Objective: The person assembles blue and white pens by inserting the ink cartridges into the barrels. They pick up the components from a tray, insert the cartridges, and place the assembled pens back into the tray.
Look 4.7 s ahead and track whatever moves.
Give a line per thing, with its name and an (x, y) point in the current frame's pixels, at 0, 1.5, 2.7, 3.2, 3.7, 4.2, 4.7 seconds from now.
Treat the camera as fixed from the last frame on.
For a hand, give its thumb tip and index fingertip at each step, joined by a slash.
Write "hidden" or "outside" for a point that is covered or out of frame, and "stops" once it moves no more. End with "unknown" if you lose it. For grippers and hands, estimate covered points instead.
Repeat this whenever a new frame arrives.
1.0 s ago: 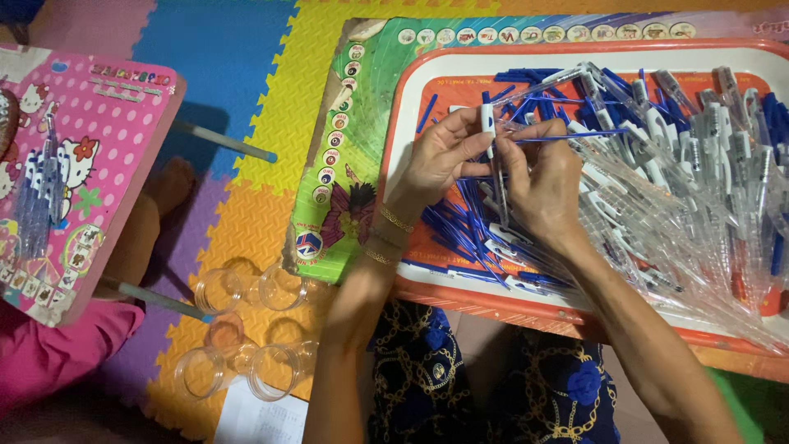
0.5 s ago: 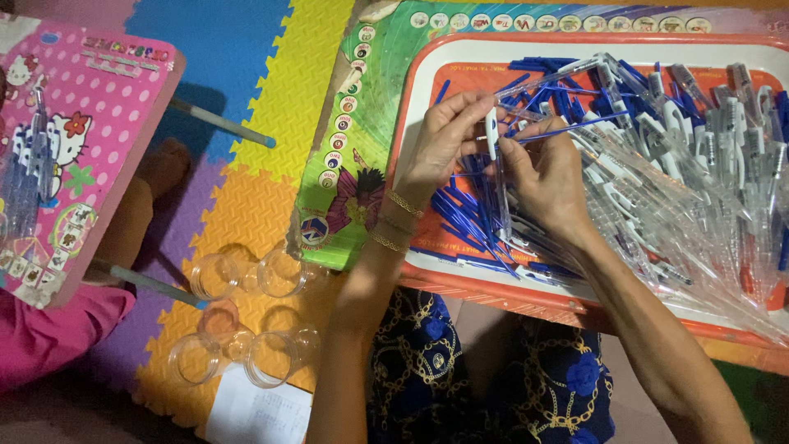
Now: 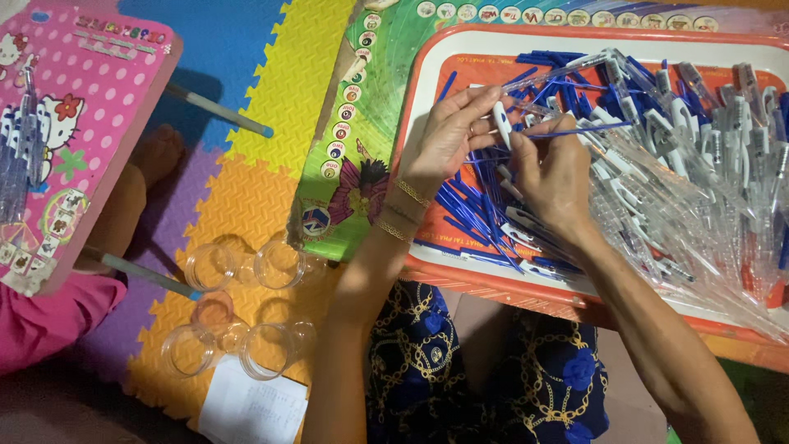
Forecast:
blue ink cartridge: (574, 130) (682, 109) (551, 123) hidden hidden hidden hidden
blue ink cartridge: hidden (497, 130) (474, 87) (488, 97) hidden hidden hidden
left hand: (499, 88)/(503, 88) (495, 134)/(497, 129) (478, 88)/(466, 66) (492, 105)/(488, 114) (483, 209)/(470, 182) (465, 213)/(458, 194) (515, 254)/(482, 184)
right hand: (514, 133)/(528, 134) (626, 147)/(629, 141) (549, 152)/(549, 165) (523, 165)/(526, 149) (551, 216)/(553, 213) (567, 250)/(575, 250) (535, 256)/(573, 212)

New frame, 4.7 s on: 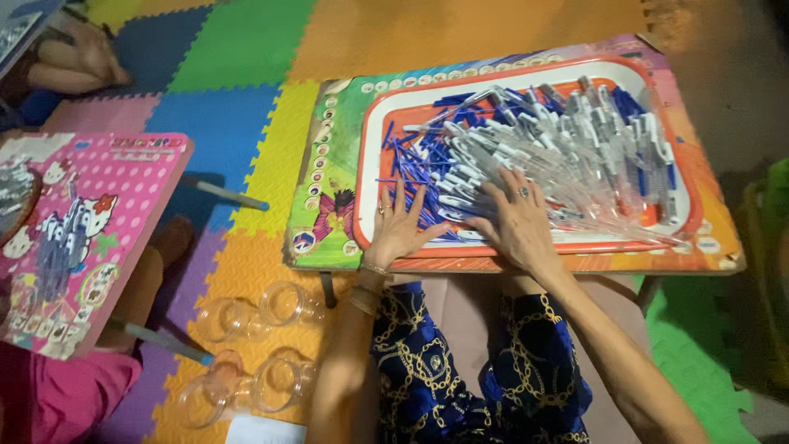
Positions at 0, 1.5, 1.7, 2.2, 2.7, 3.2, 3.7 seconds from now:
left hand: (452, 226)/(422, 187) (424, 122)/(422, 106) (414, 121)/(413, 119) (406, 124)/(403, 130) (417, 138)/(416, 141) (423, 150)/(411, 159) (415, 136)/(415, 139)
right hand: (465, 222)/(482, 184) (483, 216)/(471, 201) (440, 222)/(433, 209) (401, 224)/(400, 216) (436, 148)/(437, 155) (442, 155)/(441, 159) (434, 162)/(433, 159)

